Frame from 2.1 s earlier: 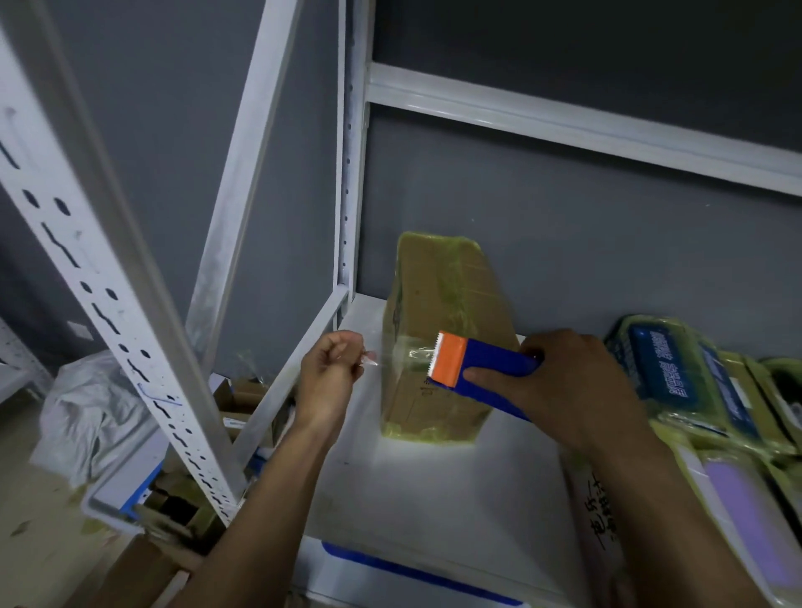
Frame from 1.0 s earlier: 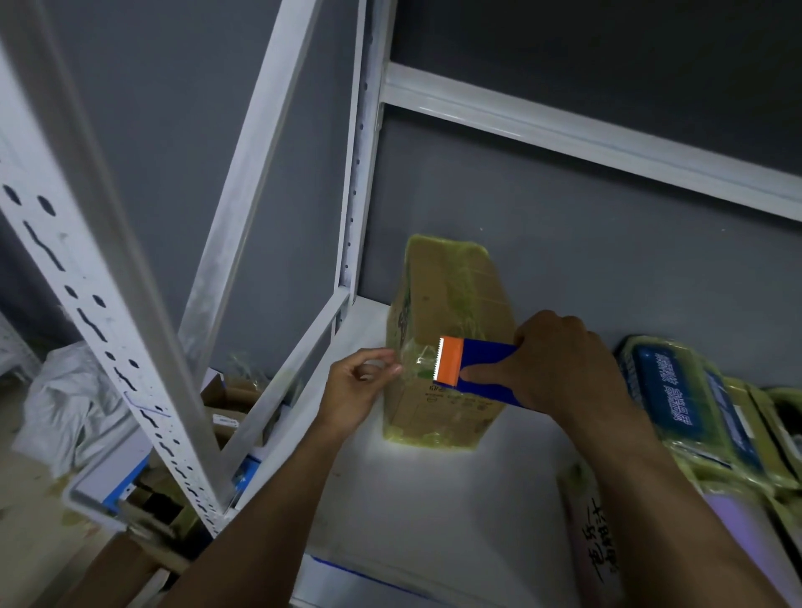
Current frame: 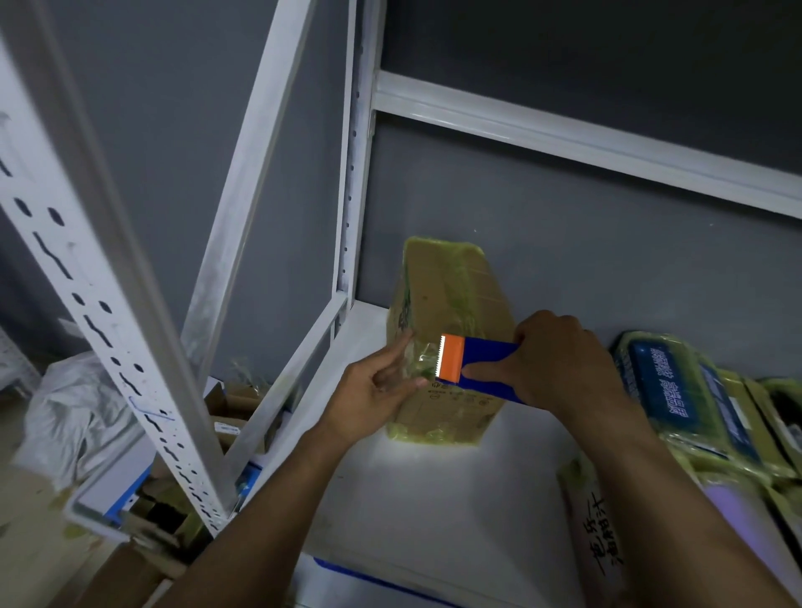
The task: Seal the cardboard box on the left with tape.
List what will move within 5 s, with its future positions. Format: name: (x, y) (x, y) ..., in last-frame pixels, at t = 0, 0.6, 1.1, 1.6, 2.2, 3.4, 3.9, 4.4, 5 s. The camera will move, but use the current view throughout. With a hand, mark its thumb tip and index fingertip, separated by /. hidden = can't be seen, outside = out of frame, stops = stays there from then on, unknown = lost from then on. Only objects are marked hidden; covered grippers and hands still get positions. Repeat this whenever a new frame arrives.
brown cardboard box: (445, 326) (447, 324) (452, 324) (459, 319) (462, 318) (475, 338) (479, 344) (475, 346) (482, 347)
blue and orange tape dispenser: (486, 366) (487, 366) (510, 369) (510, 361) (511, 362) (530, 382) (531, 388) (532, 394) (540, 405)
left hand: (423, 381)/(415, 333) (416, 363)/(427, 336) (413, 358)/(422, 340) (440, 369)/(437, 346) (435, 363)/(451, 341) (447, 378)/(462, 356) (440, 375)/(459, 356) (429, 383)/(459, 365) (458, 378)/(455, 371)
right hand: (455, 371)/(519, 359) (458, 371)/(522, 361) (486, 374)/(540, 366) (480, 370)/(538, 346) (482, 369)/(537, 350) (501, 388)/(554, 373) (504, 394)/(556, 381) (502, 399)/(557, 377) (511, 407)/(559, 398)

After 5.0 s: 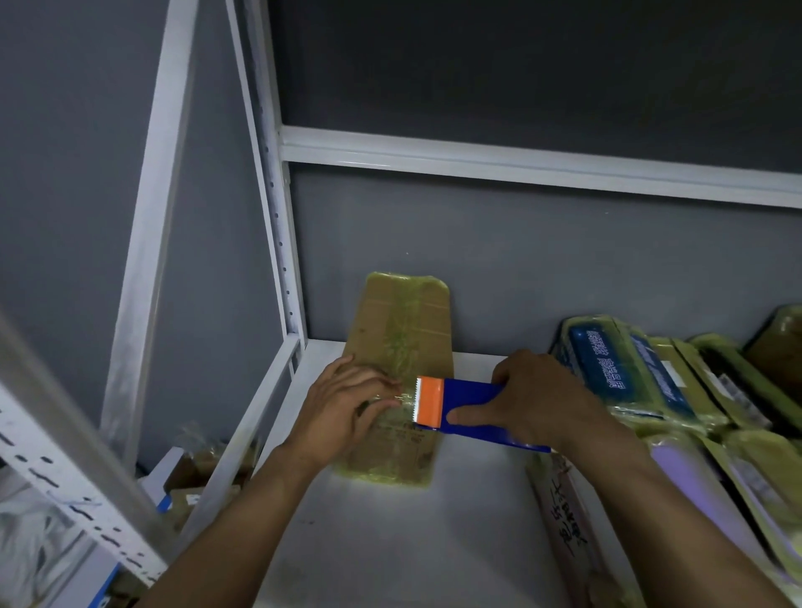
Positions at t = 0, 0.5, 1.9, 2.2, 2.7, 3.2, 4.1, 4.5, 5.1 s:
brown cardboard box: (399, 367) (401, 366) (385, 364) (378, 363) (385, 370) (395, 372) stops
blue and orange tape dispenser: (471, 409) (484, 408) (476, 411) (471, 412) (467, 428) (488, 441) (491, 448) (465, 440) (448, 440)
left hand: (396, 398)/(395, 392) (394, 405)/(407, 388) (398, 409)/(401, 389) (388, 402)/(400, 388) (393, 412)/(397, 397) (402, 421)/(399, 397) (418, 438)/(396, 403) (414, 418)/(391, 406) (416, 414)/(393, 404)
right hand: (443, 417)/(490, 398) (455, 411)/(504, 402) (452, 418)/(495, 403) (443, 418)/(488, 408) (442, 434)/(485, 428) (463, 444)/(510, 446) (465, 449)/(507, 447) (440, 437)/(483, 439) (425, 435)/(470, 444)

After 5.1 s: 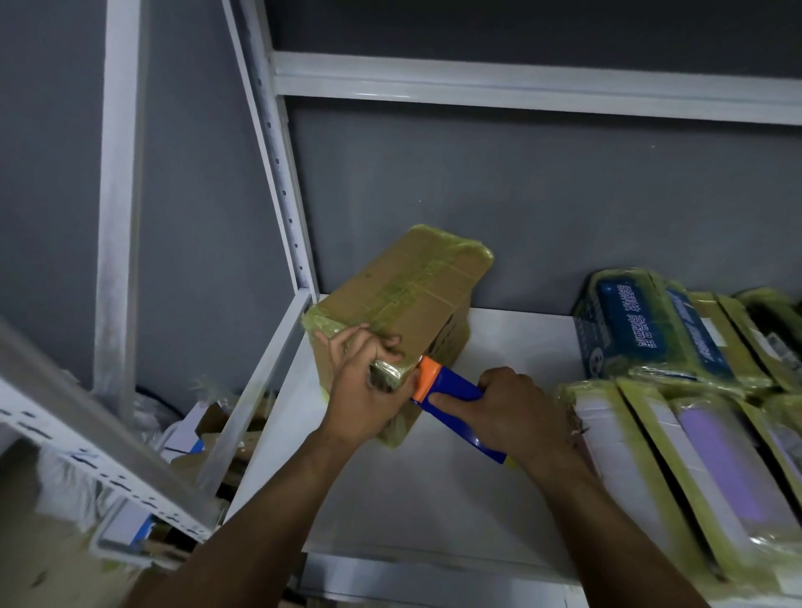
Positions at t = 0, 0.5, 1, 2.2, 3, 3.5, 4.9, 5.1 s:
brown cardboard box: (399, 326) (394, 323) (379, 319) (364, 323) (417, 321) (403, 312) stops
blue and orange tape dispenser: (456, 399) (452, 387) (476, 369) (505, 372) (491, 390) (456, 426) (438, 381) (429, 354)
left hand: (421, 372)/(397, 361) (414, 369)/(392, 356) (352, 353)/(367, 318) (341, 330)/(365, 307) (387, 359)/(403, 315) (387, 380)/(405, 393) (316, 347)/(317, 352) (323, 344)/(322, 347)
right hand: (431, 394)/(479, 403) (437, 383)/(485, 391) (468, 352)/(503, 388) (505, 343)/(525, 388) (483, 369)/(499, 398) (446, 412)/(462, 431) (418, 389)/(477, 394) (400, 365)/(470, 356)

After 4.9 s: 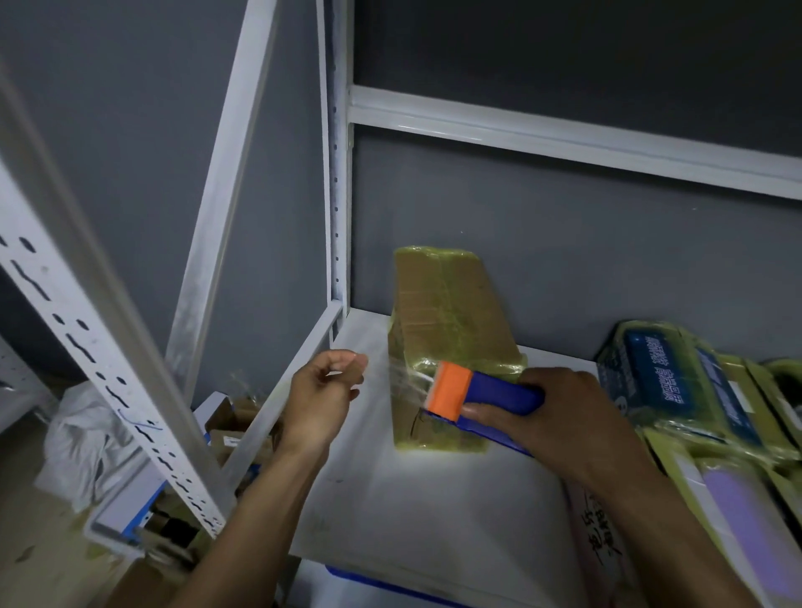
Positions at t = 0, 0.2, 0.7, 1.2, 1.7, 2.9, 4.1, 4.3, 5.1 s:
blue and orange tape dispenser: (482, 404) (477, 377) (472, 358) (472, 357) (477, 359) (506, 354) (521, 369) (512, 375) (505, 388)
left hand: (360, 357)/(360, 361) (365, 355)/(363, 358) (385, 364)/(388, 364) (404, 363)/(387, 347) (419, 366)/(422, 346) (412, 368)/(437, 345) (427, 360)/(436, 350) (421, 365)/(435, 356) (433, 375)/(444, 365)
right hand: (466, 408)/(516, 422) (451, 383)/(514, 385) (441, 375)/(503, 335) (442, 373)/(502, 340) (447, 375)/(510, 347) (475, 371)/(536, 345) (490, 383)/(549, 358) (479, 388)/(540, 362) (473, 395)/(533, 374)

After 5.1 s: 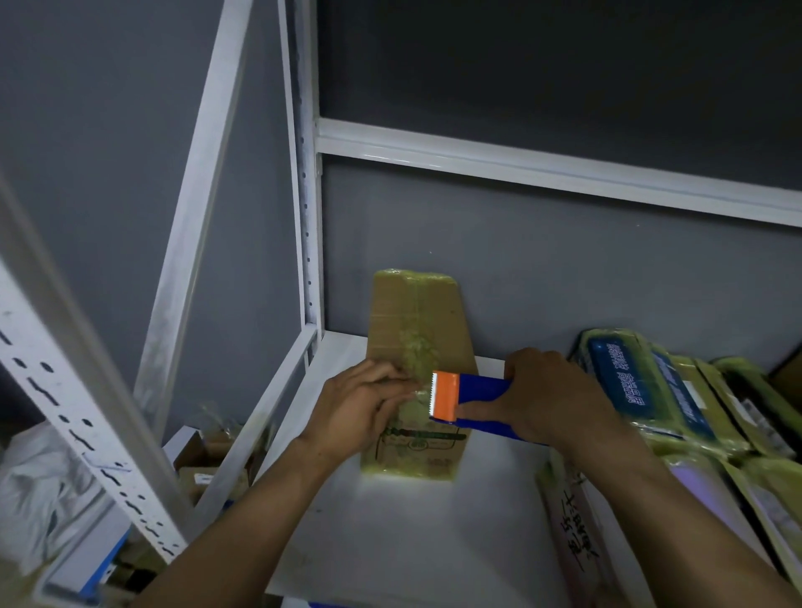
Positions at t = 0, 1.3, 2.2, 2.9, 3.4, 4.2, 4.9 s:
blue and orange tape dispenser: (479, 402) (498, 407) (503, 417) (514, 419) (524, 420) (516, 432) (510, 438)
left hand: (409, 394)/(420, 383) (438, 408)/(445, 385) (418, 397)/(433, 391) (423, 394)/(429, 389) (441, 415)/(452, 394) (415, 406)/(422, 391) (418, 415)/(422, 394)
right hand: (449, 411)/(505, 386) (465, 411)/(524, 394) (472, 421)/(528, 404) (495, 428)/(530, 413) (497, 423)/(542, 417) (497, 434)/(528, 434) (486, 442)/(526, 432)

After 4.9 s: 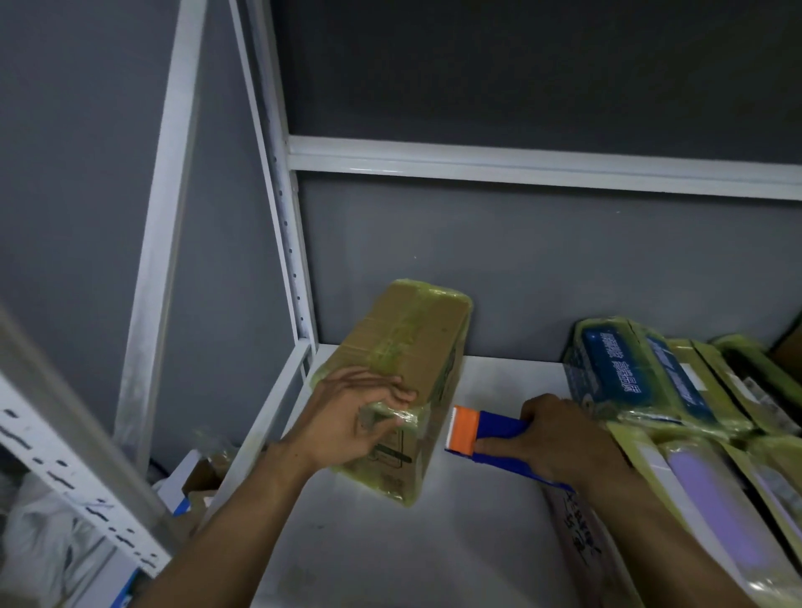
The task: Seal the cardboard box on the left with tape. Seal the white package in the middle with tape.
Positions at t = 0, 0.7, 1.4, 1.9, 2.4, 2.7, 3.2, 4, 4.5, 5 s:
brown cardboard box: (399, 374) (399, 375) (398, 367) (350, 369) (330, 341) (324, 343) (335, 355) stops
blue and orange tape dispenser: (499, 440) (468, 437) (502, 428) (480, 431) (472, 439) (491, 440) (696, 472) (637, 460) (544, 435) (527, 446)
white package with black lettering: (601, 527) (601, 527) (601, 527) (601, 527) (601, 527) (601, 527) (728, 590) (598, 557) (546, 527) (548, 532)
left hand: (406, 425)/(408, 403) (427, 426)/(403, 417) (440, 424)/(423, 390) (386, 423)/(377, 395) (366, 380)/(342, 349) (390, 399)/(374, 346) (620, 473)/(615, 437) (507, 487)/(479, 455) (501, 513)/(458, 451) (451, 473)/(454, 464)
right hand: (472, 447)/(517, 432) (441, 440)/(499, 429) (498, 407)/(525, 448) (480, 410)/(488, 442) (474, 423)/(477, 451) (501, 416)/(493, 447) (718, 437)/(706, 495) (637, 418)/(652, 472) (519, 402)/(565, 435) (492, 428)/(537, 435)

